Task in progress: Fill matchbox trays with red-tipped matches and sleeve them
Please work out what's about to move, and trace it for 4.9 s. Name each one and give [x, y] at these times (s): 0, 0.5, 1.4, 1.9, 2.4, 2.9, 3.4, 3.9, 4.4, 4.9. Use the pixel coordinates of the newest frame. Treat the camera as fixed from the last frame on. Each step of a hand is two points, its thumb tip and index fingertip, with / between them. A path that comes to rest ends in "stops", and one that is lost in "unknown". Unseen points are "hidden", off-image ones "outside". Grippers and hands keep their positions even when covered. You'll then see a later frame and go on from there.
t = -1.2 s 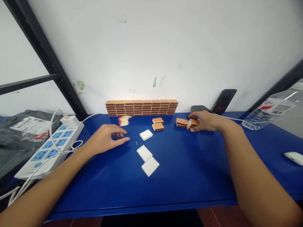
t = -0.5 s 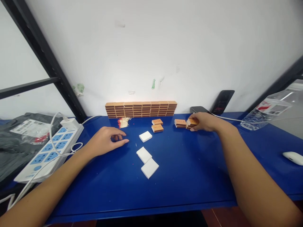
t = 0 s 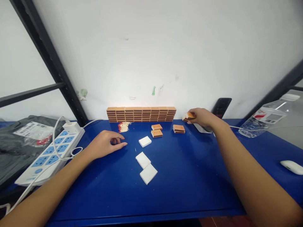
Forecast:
stack of orange matchboxes: [189, 117] [180, 118] [177, 116] [178, 116] stops
stack of orange matchboxes: [178, 129] [178, 129] [178, 129] [178, 129] [177, 127] [182, 111] stops
left hand: [126, 144]/[125, 141] [126, 142]/[124, 140] [114, 123]/[105, 123] [117, 121]/[108, 125] [116, 121]/[105, 124] [115, 121]/[105, 124] stops
right hand: [188, 123]/[188, 119] [180, 122]/[182, 114] [174, 118]/[178, 117] [176, 116]/[180, 118] [178, 135]/[177, 128] [180, 115]/[181, 112] [178, 114]/[181, 109] [177, 113]/[181, 110] [161, 131]/[159, 127] [154, 134]/[159, 135]

